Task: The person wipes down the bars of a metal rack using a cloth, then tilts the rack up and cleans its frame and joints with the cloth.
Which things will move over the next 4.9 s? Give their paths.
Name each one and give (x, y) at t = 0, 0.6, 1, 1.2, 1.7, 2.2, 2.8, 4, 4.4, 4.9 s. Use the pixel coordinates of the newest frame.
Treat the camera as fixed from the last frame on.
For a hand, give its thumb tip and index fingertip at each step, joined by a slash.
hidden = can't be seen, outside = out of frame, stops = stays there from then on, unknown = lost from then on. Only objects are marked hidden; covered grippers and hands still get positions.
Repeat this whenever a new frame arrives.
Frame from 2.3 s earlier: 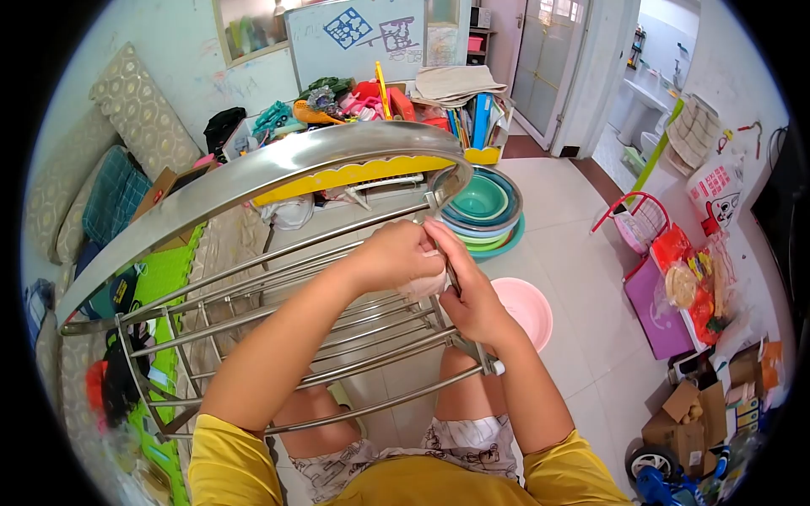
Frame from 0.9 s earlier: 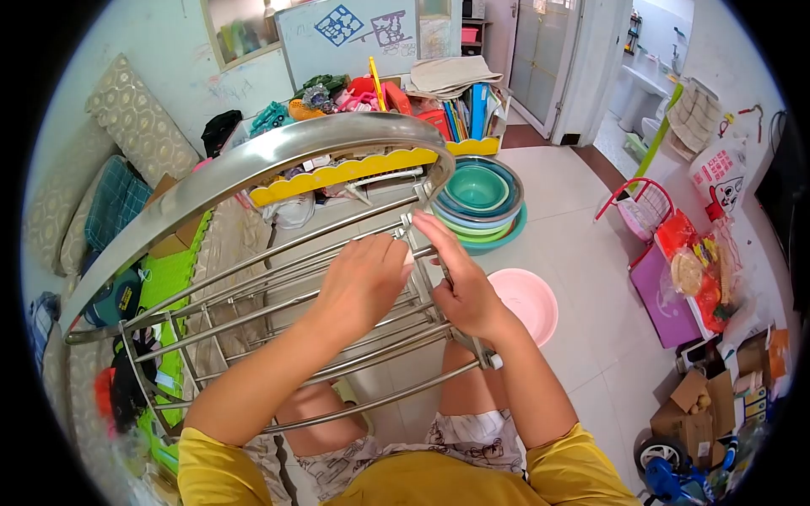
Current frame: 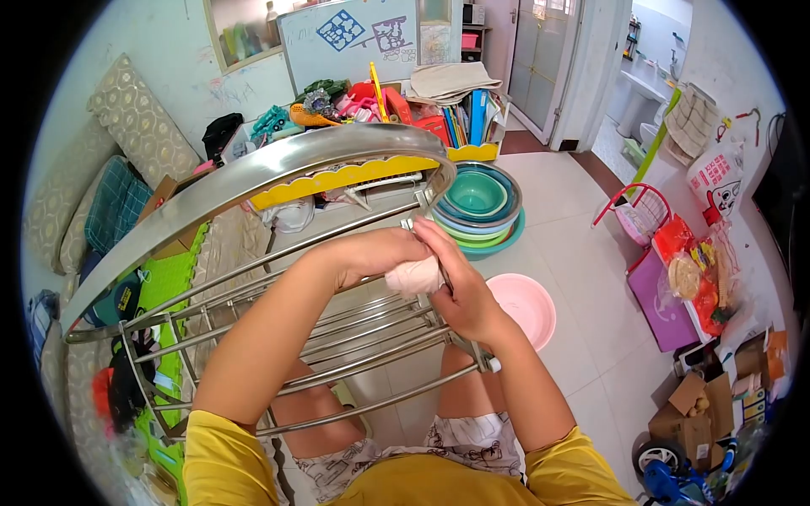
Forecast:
small pale pink cloth: (414, 276) (420, 262) (429, 260) (430, 259) (411, 263) (408, 261) (423, 259) (425, 255) (424, 256) (394, 268)
left hand: (434, 253)/(438, 267) (430, 267)/(420, 259) (433, 267)/(419, 257) (428, 264)/(417, 257) (409, 274)/(397, 264) (410, 275)/(395, 263) (421, 271)/(414, 255) (430, 262)/(421, 247) (426, 269)/(414, 252) (396, 280)/(381, 269)

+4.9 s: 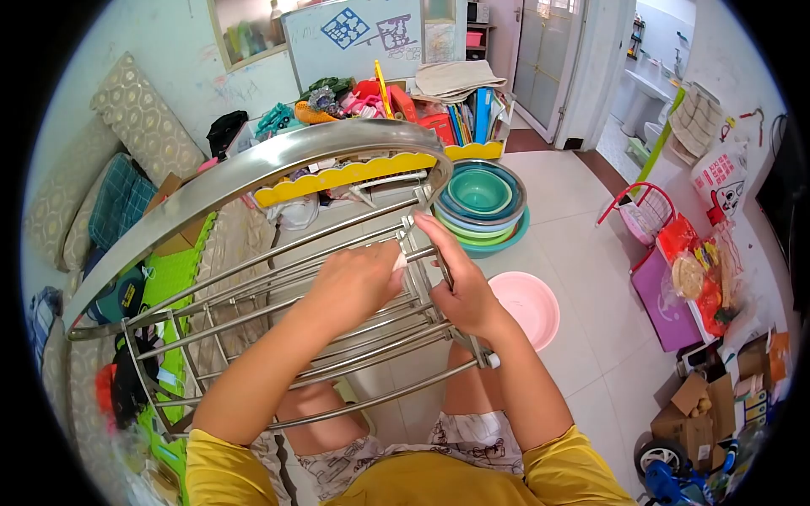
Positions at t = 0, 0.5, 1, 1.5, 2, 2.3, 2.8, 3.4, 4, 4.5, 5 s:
small pale pink cloth: (399, 263) (407, 259) (427, 255) (400, 263) (371, 275) (386, 267) (430, 255) (400, 264) (379, 271) (423, 257) (427, 256)
left hand: (400, 275)/(386, 265) (409, 272)/(392, 261) (425, 263)/(414, 249) (400, 274)/(388, 265) (374, 287)/(357, 275) (389, 281)/(368, 268) (427, 266)/(415, 249) (402, 276)/(390, 265) (382, 285)/(366, 269) (419, 268)/(407, 251) (425, 265)/(415, 249)

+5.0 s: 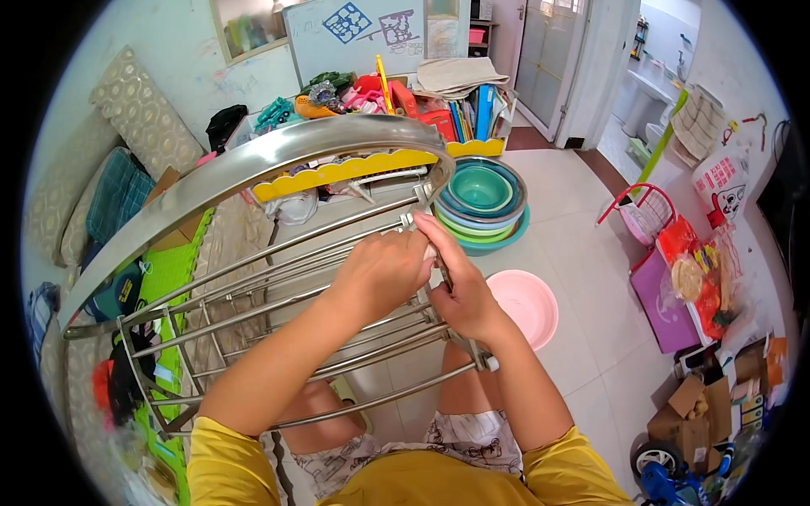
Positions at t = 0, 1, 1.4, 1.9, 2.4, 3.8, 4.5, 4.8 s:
stainless steel rack: (289, 267) (286, 269) (288, 267) (289, 267) (274, 280) (286, 270) stops
small pale pink cloth: (429, 254) (386, 265) (423, 254) (406, 267) (398, 268) (408, 254) (398, 265) (403, 264)
left hand: (427, 263)/(416, 247) (390, 279)/(373, 265) (423, 266)/(412, 246) (374, 270)/(376, 249) (351, 288)/(351, 274) (370, 275)/(363, 271) stops
right hand: (443, 290)/(420, 217) (443, 290)/(417, 218) (445, 288)/(419, 218) (439, 289)/(415, 228) (406, 282)/(396, 245) (427, 263)/(413, 242) (417, 269)/(395, 249) (424, 270)/(406, 248)

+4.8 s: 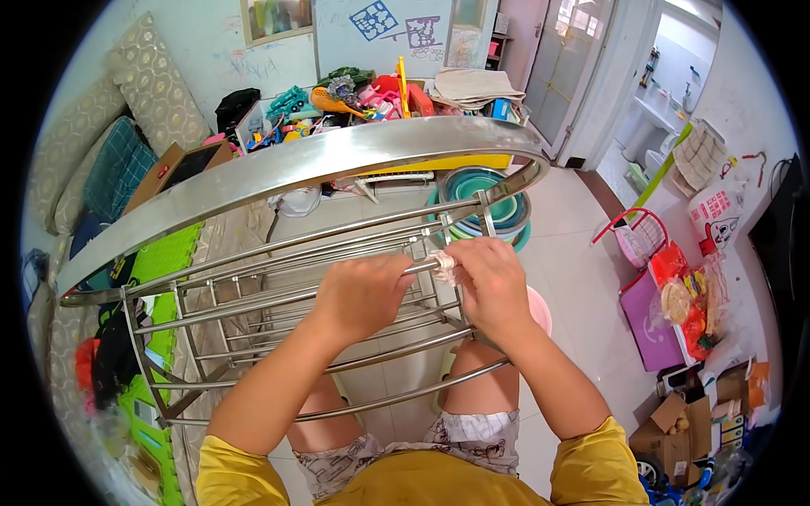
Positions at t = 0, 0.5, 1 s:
right hand: (462, 273)/(450, 251) (454, 282)/(452, 261) (443, 282)/(441, 254)

